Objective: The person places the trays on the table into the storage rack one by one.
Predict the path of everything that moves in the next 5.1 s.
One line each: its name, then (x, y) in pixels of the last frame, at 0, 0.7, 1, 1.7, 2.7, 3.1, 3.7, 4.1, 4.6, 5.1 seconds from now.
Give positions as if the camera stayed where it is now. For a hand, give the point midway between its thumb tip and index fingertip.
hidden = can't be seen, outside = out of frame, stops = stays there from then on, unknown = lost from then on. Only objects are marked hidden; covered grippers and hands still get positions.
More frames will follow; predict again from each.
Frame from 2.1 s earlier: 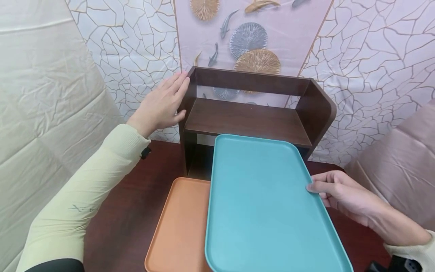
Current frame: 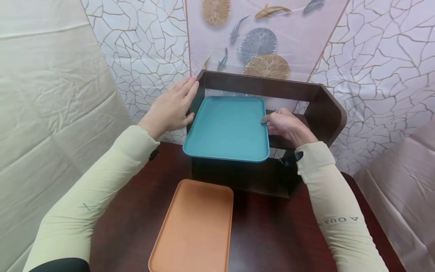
right hand: (266, 122) (265, 127) (267, 128) (298, 115) (326, 122) unknown

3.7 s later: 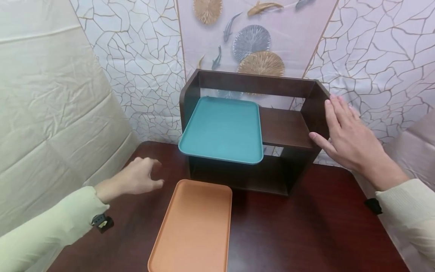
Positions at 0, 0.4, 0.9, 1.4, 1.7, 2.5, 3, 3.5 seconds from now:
orange tray: (195, 227) (195, 227) (195, 227) (196, 226) (197, 225) (211, 223) (233, 211) (250, 190)
left hand: (166, 173) (168, 202) (171, 217) (172, 218) (175, 218) (191, 209) (212, 196) (226, 178)

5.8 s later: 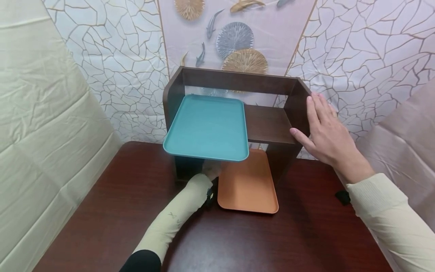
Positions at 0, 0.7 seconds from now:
left hand: (222, 162) (212, 171)

